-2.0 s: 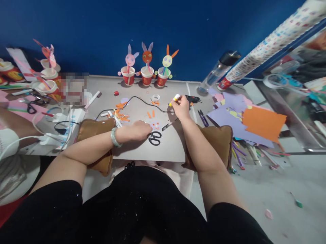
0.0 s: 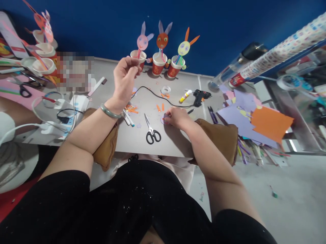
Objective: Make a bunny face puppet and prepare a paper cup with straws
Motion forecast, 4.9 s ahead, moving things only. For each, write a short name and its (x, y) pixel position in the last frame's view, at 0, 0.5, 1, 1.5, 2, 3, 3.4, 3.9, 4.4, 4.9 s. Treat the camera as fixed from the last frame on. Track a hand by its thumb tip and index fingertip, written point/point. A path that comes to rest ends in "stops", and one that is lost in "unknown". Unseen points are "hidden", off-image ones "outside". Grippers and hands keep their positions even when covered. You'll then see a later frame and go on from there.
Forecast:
purple paper bunny face: (167, 119) (165, 119) (166, 119) (166, 120) (167, 120) (169, 121) (169, 121) (170, 121) (155, 131) (148, 131)
left hand: (143, 61)/(145, 61) (134, 110)/(136, 107) (131, 105)/(134, 104) (132, 115)/(136, 115) unknown
right hand: (167, 118)/(166, 118) (166, 118)/(166, 115) (167, 120)/(165, 114) (169, 121)/(166, 115) (169, 121)/(167, 115) (171, 121)/(169, 114) (171, 121)/(169, 114) (172, 122)/(170, 115) (159, 131)/(148, 121) (148, 131)/(138, 122)

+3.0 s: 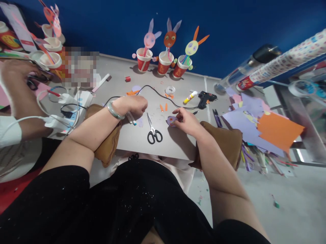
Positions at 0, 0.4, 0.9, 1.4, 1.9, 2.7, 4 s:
purple paper bunny face: (171, 121) (172, 121) (173, 122) (157, 131) (150, 130) (151, 134) (151, 134)
right hand: (173, 122)/(172, 115) (173, 122)/(172, 115) (175, 123)/(174, 115) (161, 131)/(151, 121) (150, 130)/(141, 121) (152, 135)/(141, 123) (151, 135)/(141, 122)

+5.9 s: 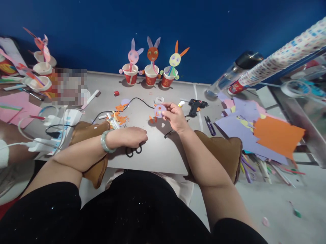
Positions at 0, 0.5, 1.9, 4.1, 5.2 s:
purple paper bunny face: (160, 110) (157, 114) (156, 115) (150, 105) (150, 105)
left hand: (137, 142)/(138, 146) (154, 123)/(151, 120) (149, 102)/(145, 111) (147, 104)/(146, 105) (145, 104)/(144, 104)
right hand: (159, 111)/(161, 106) (157, 114)/(159, 107) (156, 115)/(159, 106) (212, 109)/(208, 109) (154, 113)/(155, 113)

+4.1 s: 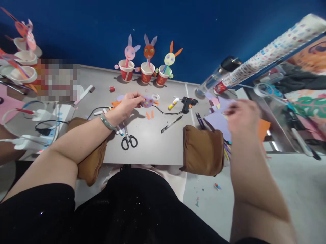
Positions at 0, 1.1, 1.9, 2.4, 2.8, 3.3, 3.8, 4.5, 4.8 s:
purple paper bunny face: (148, 101) (148, 101) (152, 110) (152, 111) (153, 113) (152, 116) (152, 117) (152, 119) (151, 120)
orange paper bunny ear: (148, 115) hidden (157, 99) (163, 97) (157, 104) (157, 106) (157, 105) (156, 106) (155, 109)
left hand: (145, 100)/(143, 100) (143, 99)/(142, 100) (150, 107)/(147, 107) (151, 108)/(148, 108) (152, 110)/(149, 111) (154, 112)/(149, 112) (154, 113)/(152, 111) (152, 115)/(152, 117) (152, 116)/(151, 117)
right hand: (204, 104)/(200, 105) (151, 109)/(152, 110) (159, 97)/(160, 99) (164, 93)/(166, 95) (155, 104)/(155, 99) (155, 106)/(154, 99) stops

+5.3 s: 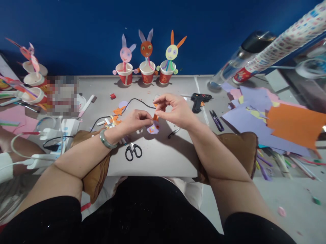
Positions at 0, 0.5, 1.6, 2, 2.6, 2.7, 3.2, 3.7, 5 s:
purple paper bunny face: (153, 127) (151, 116) (148, 115) (148, 114) (148, 114) (148, 115) (150, 117) (149, 119) (147, 120)
orange paper bunny ear: (155, 117) (149, 104) (145, 104) (144, 103) (144, 103) (145, 103) (145, 106) stops
orange paper bunny ear: hidden hidden (157, 119) (157, 119) (156, 118) (157, 114) (156, 109) (154, 110) (153, 111)
left hand: (154, 123)/(153, 125) (150, 111)/(148, 115) (147, 110)/(144, 113) (146, 109)/(144, 112) (147, 109)/(146, 112) (147, 110)/(146, 112) (152, 112)/(148, 114) (154, 114)/(146, 116) (152, 116)/(144, 116)
right hand: (155, 112)/(153, 105) (154, 109)/(156, 107) (159, 109)/(159, 112) (158, 114)/(157, 115) (159, 113)/(158, 115) (158, 111)/(159, 113) (157, 106)/(162, 103) (153, 107)/(159, 103) (151, 107)/(157, 103)

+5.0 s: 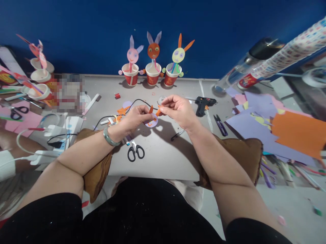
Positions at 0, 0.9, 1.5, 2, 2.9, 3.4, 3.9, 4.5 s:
purple paper bunny face: (152, 121) (152, 121) (151, 120) (152, 120) (151, 117) (151, 119) (153, 117) (153, 112)
orange paper bunny ear: (158, 113) (158, 111) (159, 110) (159, 109) (157, 106) (158, 106) (160, 105) (160, 109)
left hand: (156, 117)/(148, 117) (157, 116)/(149, 116) (156, 116)/(148, 116) (157, 115)/(148, 116) (156, 111)/(147, 112) (157, 113)/(150, 113) (156, 111)/(150, 115) (153, 113)/(152, 109)
right hand: (157, 108)/(163, 105) (157, 108)/(163, 105) (160, 105)/(166, 103) (161, 104)/(167, 103) (156, 106)/(158, 102) (153, 111)/(158, 113) stops

